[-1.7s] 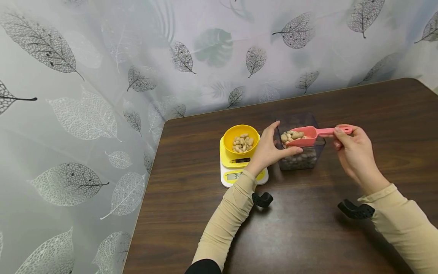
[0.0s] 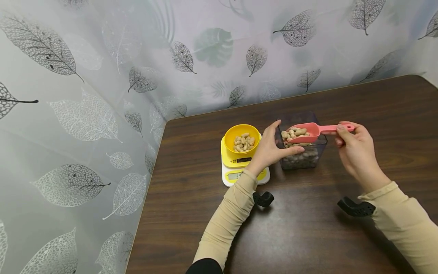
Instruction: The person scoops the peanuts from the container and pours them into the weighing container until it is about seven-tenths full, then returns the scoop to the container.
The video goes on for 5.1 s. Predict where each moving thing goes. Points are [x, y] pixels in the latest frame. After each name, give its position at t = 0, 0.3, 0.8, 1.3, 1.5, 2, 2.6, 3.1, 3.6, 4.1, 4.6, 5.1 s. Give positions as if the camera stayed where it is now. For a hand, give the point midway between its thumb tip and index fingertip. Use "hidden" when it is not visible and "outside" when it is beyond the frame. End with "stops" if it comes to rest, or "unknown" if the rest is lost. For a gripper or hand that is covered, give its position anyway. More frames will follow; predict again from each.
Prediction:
pink plastic scoop: [318, 131] [318, 131] [315, 130] [316, 129] [317, 127] [306, 114] [268, 114] [261, 121] [263, 121] [264, 120] [280, 106] [311, 108]
left hand: [292, 133] [292, 133] [293, 133] [292, 131] [290, 129] [278, 123] [243, 126] [242, 136] [243, 137] [243, 136] [253, 123] [284, 124]
right hand: [341, 125] [341, 124] [337, 124] [338, 124] [340, 121] [329, 106] [289, 103] [277, 109] [275, 108] [277, 107] [299, 90] [327, 88]

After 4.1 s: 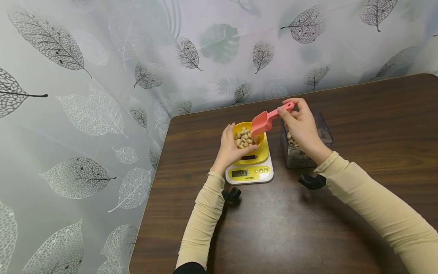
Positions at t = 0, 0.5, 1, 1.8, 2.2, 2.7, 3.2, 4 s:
pink plastic scoop: [269, 118] [286, 103] [318, 107] [316, 126] [316, 126] [317, 125] [316, 127] [314, 129]
left hand: [247, 134] [258, 121] [289, 123] [295, 131] stops
right hand: [282, 105] [306, 88] [335, 85] [312, 108] [318, 108] [316, 111] [321, 112] [330, 115]

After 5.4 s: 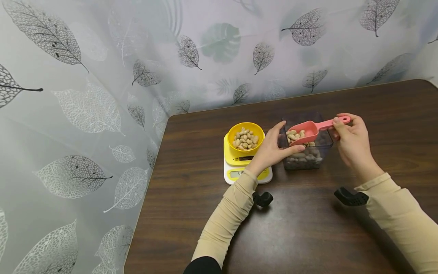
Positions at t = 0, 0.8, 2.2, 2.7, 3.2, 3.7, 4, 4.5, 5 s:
pink plastic scoop: [316, 128] [322, 126] [278, 116] [275, 120] [278, 118] [278, 117] [278, 117] [292, 106] [317, 110]
right hand: [338, 117] [345, 117] [299, 103] [290, 106] [293, 104] [296, 103] [295, 103] [315, 91] [346, 94]

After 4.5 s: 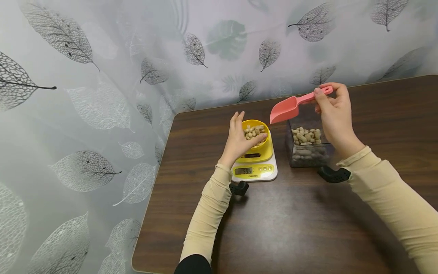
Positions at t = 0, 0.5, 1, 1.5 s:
pink plastic scoop: [297, 103] [322, 106] [314, 121] [309, 127]
left hand: [257, 122] [290, 121] [298, 128] [298, 131]
right hand: [321, 87] [353, 90] [336, 105] [327, 110]

